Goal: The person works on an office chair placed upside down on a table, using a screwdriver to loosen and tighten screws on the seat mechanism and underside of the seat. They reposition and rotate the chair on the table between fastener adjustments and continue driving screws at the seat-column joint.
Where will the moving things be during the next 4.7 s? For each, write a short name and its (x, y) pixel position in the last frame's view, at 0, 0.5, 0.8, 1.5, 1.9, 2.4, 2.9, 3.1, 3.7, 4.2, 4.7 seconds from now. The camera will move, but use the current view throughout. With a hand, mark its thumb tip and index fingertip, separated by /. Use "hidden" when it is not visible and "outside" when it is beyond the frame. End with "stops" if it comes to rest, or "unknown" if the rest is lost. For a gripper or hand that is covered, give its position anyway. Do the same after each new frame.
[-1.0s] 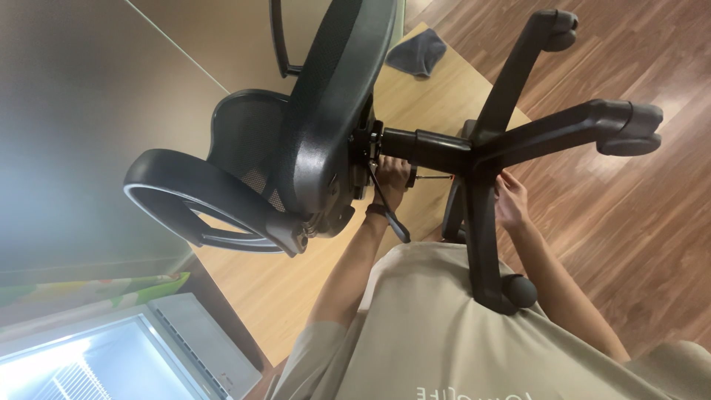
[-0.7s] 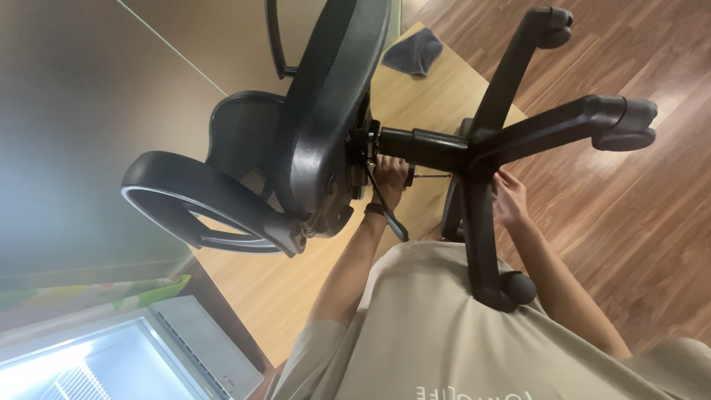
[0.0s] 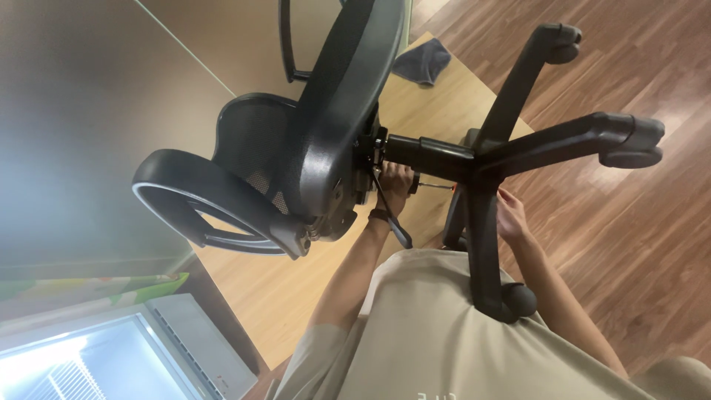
orange and blue screwdriver: (452, 188) (452, 185) (451, 184) (512, 203) (523, 174) (448, 183) stops
right hand: (495, 189)/(487, 183) (495, 192)/(489, 183) (496, 190)/(490, 182) (540, 181)/(528, 179) (554, 174)/(555, 175) (497, 182)/(483, 187) (478, 176)/(468, 177) (476, 176)/(465, 179) (476, 175)/(465, 178) (475, 174)/(465, 179) (482, 175)/(470, 180)

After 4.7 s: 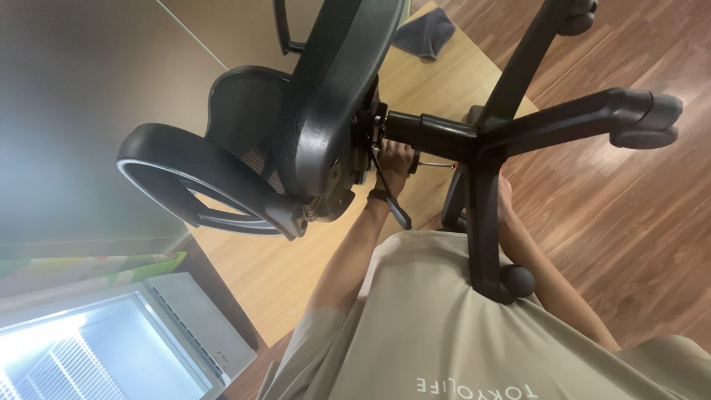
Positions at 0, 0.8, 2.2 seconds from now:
right hand: (486, 161)/(473, 167) (500, 161)/(497, 149) (504, 160)/(494, 165)

